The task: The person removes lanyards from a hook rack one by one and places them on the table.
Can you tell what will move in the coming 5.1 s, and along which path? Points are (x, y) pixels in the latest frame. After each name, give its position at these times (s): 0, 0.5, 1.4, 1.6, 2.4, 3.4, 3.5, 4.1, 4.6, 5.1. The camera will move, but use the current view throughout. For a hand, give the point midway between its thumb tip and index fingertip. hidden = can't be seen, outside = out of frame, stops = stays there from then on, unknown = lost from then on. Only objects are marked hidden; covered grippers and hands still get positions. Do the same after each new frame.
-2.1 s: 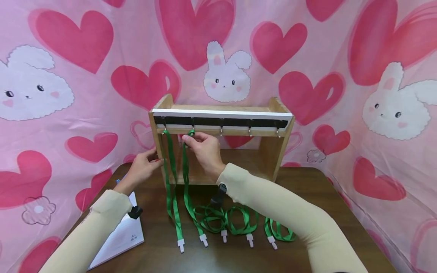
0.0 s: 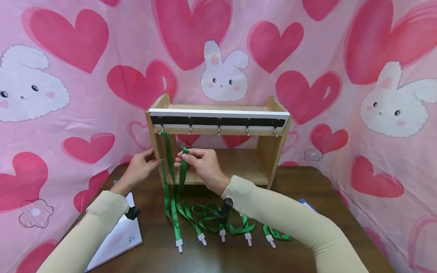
green lanyard with white clip: (181, 196) (182, 204) (198, 218) (195, 217) (190, 227) (190, 223) stops
right hand: (177, 155) (184, 175) (191, 201) (187, 197) (177, 212) (178, 197) (177, 188) (162, 143) (155, 137) (149, 136)

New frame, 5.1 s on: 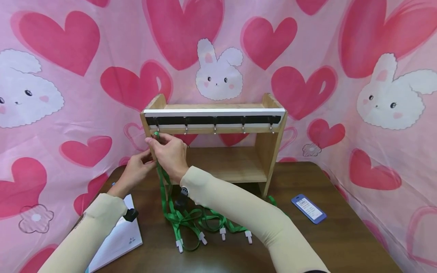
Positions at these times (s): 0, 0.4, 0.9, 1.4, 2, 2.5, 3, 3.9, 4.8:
green lanyard with white clip: (166, 191) (164, 192) (165, 191) (162, 200) (162, 211) (162, 223) (164, 232) stops
right hand: (145, 137) (147, 135) (148, 137) (144, 148) (146, 164) (148, 199) (151, 213) (156, 206) (160, 210)

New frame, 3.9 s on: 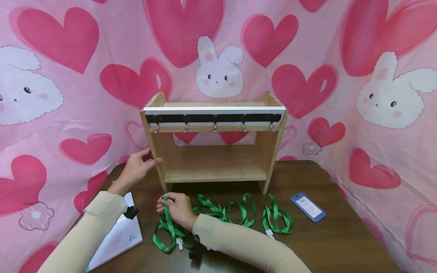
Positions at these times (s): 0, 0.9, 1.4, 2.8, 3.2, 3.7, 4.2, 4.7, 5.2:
right hand: (157, 204) (160, 208) (160, 209) (159, 203) (176, 183) (214, 172) (241, 168) (260, 164) (278, 157)

